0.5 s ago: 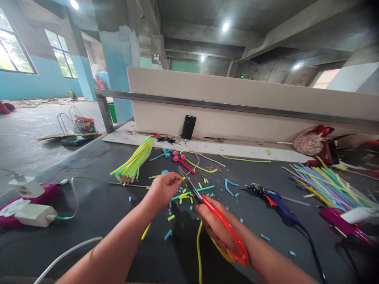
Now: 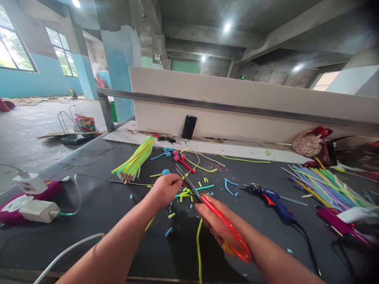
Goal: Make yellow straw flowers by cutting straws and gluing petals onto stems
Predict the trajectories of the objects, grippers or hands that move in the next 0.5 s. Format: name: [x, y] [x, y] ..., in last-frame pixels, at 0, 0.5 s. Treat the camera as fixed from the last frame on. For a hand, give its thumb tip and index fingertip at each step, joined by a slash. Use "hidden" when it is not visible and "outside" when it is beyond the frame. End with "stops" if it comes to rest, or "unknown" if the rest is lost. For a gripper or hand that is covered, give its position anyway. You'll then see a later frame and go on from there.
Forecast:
left hand: [184, 182]/[184, 189] [182, 180]/[184, 181]

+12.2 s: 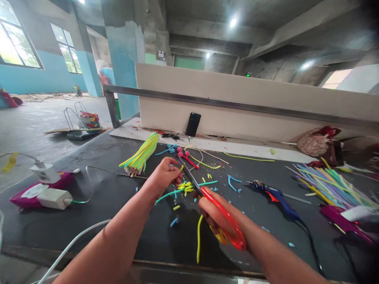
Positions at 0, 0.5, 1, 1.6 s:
scissors with red and yellow handles: hidden hidden [209, 199] [241, 185]
left hand: [184, 170]/[178, 164] [183, 174]/[176, 167] [180, 175]/[178, 167] [186, 179]/[185, 177]

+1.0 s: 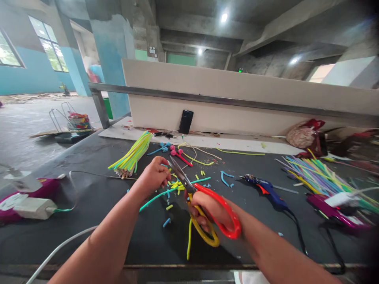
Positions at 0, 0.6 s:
scissors with red and yellow handles: [200, 196] [233, 180]
left hand: [171, 174]/[169, 166] [177, 178]/[177, 176]
right hand: [195, 205]/[188, 202] [223, 178]/[222, 173]

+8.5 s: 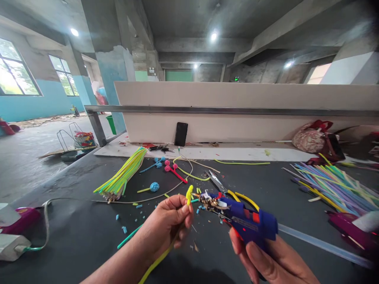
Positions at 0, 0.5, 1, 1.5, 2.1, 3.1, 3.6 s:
yellow fuzzy straw stem: [166, 252] [160, 256] [158, 255] [161, 233] [164, 238] [164, 233] [151, 234]
blue hot glue gun: hidden hidden [249, 220] [253, 216] [245, 240] [210, 260] [210, 260]
left hand: [192, 206]/[189, 212] [190, 214]/[186, 215] [188, 215]/[186, 215] [181, 196]/[177, 202] [175, 197]/[174, 202] [176, 199]/[174, 206] [181, 204]/[176, 212]

